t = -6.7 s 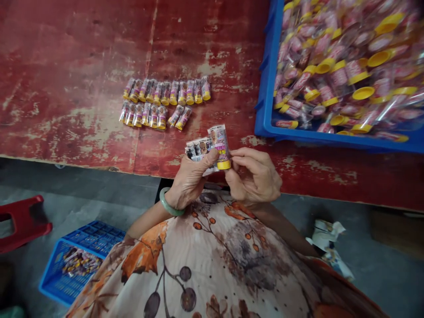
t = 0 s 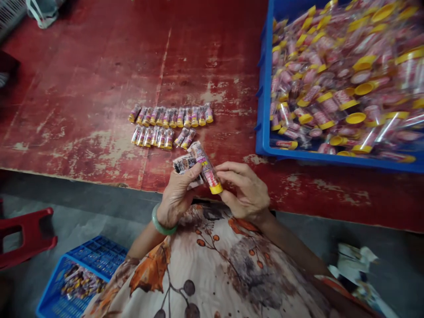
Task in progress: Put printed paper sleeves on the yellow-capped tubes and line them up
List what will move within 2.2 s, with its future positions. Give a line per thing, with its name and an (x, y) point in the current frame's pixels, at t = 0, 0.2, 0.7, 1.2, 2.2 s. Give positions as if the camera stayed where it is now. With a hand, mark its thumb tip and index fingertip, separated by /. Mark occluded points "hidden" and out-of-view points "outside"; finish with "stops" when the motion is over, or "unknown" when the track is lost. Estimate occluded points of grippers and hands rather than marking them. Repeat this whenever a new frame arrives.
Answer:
stack of printed paper sleeves: (185, 165) (192, 170) (193, 176) (195, 176) (187, 179)
left hand: (202, 162)/(199, 162) (214, 170)/(211, 167) (216, 178)/(212, 172) (218, 178)/(215, 173) (206, 178)/(206, 174)
right hand: (220, 189)/(217, 175) (227, 184)/(227, 170) (228, 183)/(221, 182) (229, 182)/(222, 183) (216, 183)/(209, 183)

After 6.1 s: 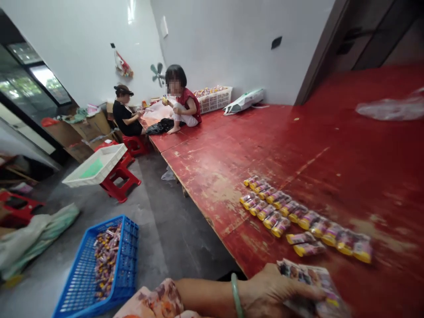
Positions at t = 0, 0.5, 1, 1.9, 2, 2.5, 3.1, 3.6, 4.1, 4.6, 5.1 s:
stack of printed paper sleeves: (306, 281) (284, 226) (299, 245) (305, 254) (303, 254) (297, 259) (294, 259) (298, 263) (315, 283) stops
yellow-capped clear tube: hidden outside (384, 298) outside outside outside (333, 301) (322, 289) (349, 305) (352, 307) (345, 303)
left hand: (332, 299)/(322, 285) (304, 232)/(298, 229) (322, 251)/(314, 244) (332, 261)/(320, 253) (330, 261)/(317, 253) (323, 261)/(310, 260) (324, 269)/(314, 266) (332, 275)/(319, 279) (367, 315)/(349, 308) outside/(352, 312) (366, 317)/(350, 310)

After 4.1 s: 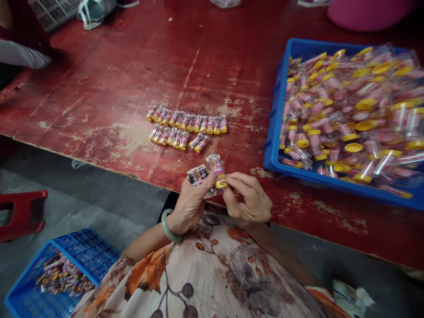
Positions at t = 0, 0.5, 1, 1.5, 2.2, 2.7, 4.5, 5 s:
stack of printed paper sleeves: (197, 176) (199, 176) (198, 177) (170, 165) (137, 124) (192, 165) (187, 173) (193, 172)
yellow-capped clear tube: (217, 171) (218, 172) (217, 172) (187, 160) (148, 128) (149, 131) stops
left hand: (218, 174)/(215, 175) (220, 175)/(217, 176) (219, 176)/(216, 176) (184, 160)/(184, 161) (145, 127)/(145, 130) (201, 160)/(202, 158) (203, 171)/(203, 167) (205, 165)/(202, 166)
right hand: (226, 185)/(226, 180) (228, 186)/(224, 182) (224, 186)/(220, 181) (214, 186)/(211, 184) (314, 156)/(309, 156) (326, 142)/(331, 139) (234, 181)/(229, 180) (242, 197)/(243, 189)

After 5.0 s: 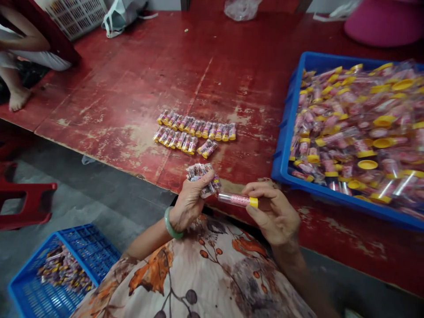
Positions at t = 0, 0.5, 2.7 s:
yellow-capped clear tube: (238, 201) (226, 190) (280, 185)
right hand: (249, 206)/(251, 198) (227, 205)/(236, 203) (289, 203)/(295, 192)

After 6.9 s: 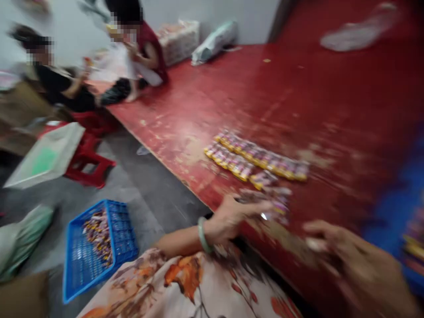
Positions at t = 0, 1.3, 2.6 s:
stack of printed paper sleeves: (265, 201) (273, 211) (293, 238)
yellow-capped clear tube: (319, 246) (322, 253) (337, 254)
left hand: (277, 209)/(277, 205) (299, 216)/(288, 215) (336, 276)/(331, 263)
right hand: (319, 230)/(310, 232) (317, 259)/(338, 258) (336, 272)/(357, 263)

